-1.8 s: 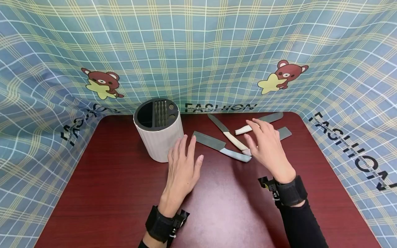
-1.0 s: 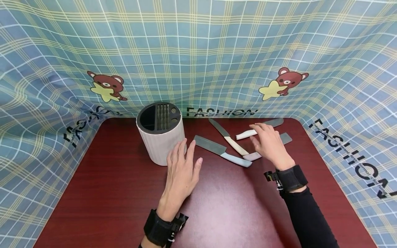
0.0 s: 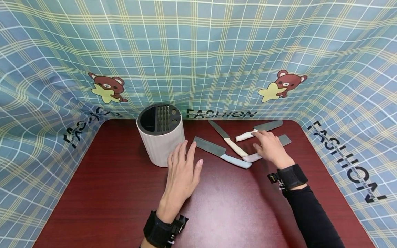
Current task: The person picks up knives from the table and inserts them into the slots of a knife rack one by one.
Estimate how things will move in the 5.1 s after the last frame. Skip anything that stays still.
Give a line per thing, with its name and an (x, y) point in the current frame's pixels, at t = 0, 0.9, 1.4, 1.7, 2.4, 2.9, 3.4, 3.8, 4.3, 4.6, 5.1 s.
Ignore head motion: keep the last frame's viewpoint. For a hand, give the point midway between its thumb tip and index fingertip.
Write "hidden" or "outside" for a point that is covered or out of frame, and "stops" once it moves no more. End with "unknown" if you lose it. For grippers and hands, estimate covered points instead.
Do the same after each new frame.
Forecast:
pink-handled cleaver knife: (280, 143) (280, 143) (271, 145) (271, 145) (269, 145) (269, 145) (268, 145) (269, 145) (269, 144) (270, 142) (271, 141)
right hand: (254, 139) (257, 150) (257, 156) (256, 158) (255, 157) (256, 157) (257, 156) (257, 154) (259, 150) (259, 147) (262, 144)

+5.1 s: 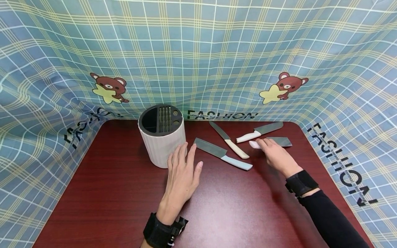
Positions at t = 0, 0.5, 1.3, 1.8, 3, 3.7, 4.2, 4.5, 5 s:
pink-handled cleaver knife: (273, 143) (274, 140) (271, 133) (272, 130) (268, 123) (259, 124) (248, 128) (238, 131) (227, 137)
right hand: (263, 146) (266, 141) (273, 134) (275, 129) (269, 123) (257, 124) (245, 129) (238, 132) (226, 137)

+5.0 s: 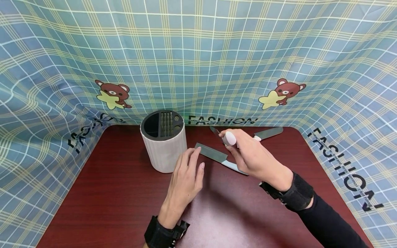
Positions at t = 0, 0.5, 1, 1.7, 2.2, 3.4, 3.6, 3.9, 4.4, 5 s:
pink-handled cleaver knife: (226, 141) (216, 146) (207, 157) (204, 164) (205, 168) (211, 164) (211, 166) (210, 167) (209, 166) (188, 141)
left hand: (202, 156) (204, 156) (207, 161) (204, 164) (207, 166) (209, 161) (210, 161) (210, 161) (207, 157) (194, 130)
right hand: (226, 141) (217, 148) (207, 159) (201, 168) (202, 170) (209, 166) (208, 166) (208, 168) (209, 169) (217, 168)

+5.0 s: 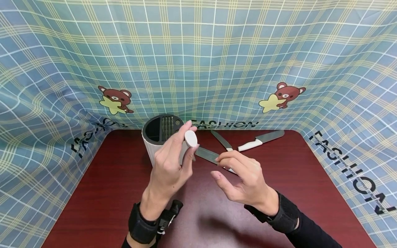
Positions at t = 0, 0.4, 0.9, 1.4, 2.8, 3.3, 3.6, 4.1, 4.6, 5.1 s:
pink-handled cleaver knife: (187, 144) (173, 125) (171, 106) (170, 97) (168, 98) (167, 98) (167, 98) (167, 97) (167, 94) (168, 93)
left hand: (194, 134) (181, 111) (172, 90) (171, 82) (169, 84) (169, 85) (168, 85) (169, 85) (168, 81) (169, 81)
right hand: (217, 171) (219, 170) (222, 169) (224, 167) (225, 167) (226, 167) (226, 167) (226, 167) (228, 168) (230, 169)

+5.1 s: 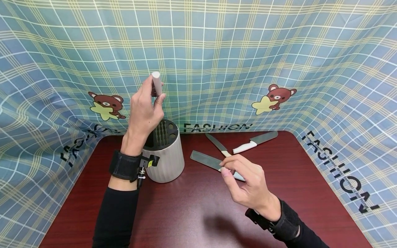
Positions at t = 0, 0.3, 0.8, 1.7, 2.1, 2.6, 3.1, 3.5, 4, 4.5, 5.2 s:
pink-handled cleaver knife: (159, 97) (160, 99) (160, 101) (159, 106) (158, 108) (158, 109) (156, 110) stops
left hand: (161, 85) (162, 86) (162, 91) (160, 100) (160, 103) (159, 106) (157, 107) (156, 105) (152, 111) (163, 126) (203, 164)
right hand: (224, 172) (224, 172) (224, 170) (225, 171) (225, 172) (226, 172) (226, 172) (227, 171) (226, 170) (225, 169) (230, 160)

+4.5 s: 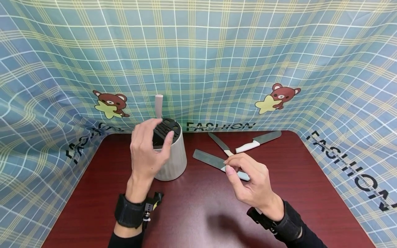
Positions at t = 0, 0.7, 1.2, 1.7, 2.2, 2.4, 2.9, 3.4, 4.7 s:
left hand: (166, 125) (206, 163) (218, 179) (221, 183) (221, 184) (221, 185) (219, 184) (217, 184) unknown
right hand: (228, 169) (233, 159) (240, 139) (238, 135) (240, 134) (241, 134) (239, 135) (243, 143) (244, 150)

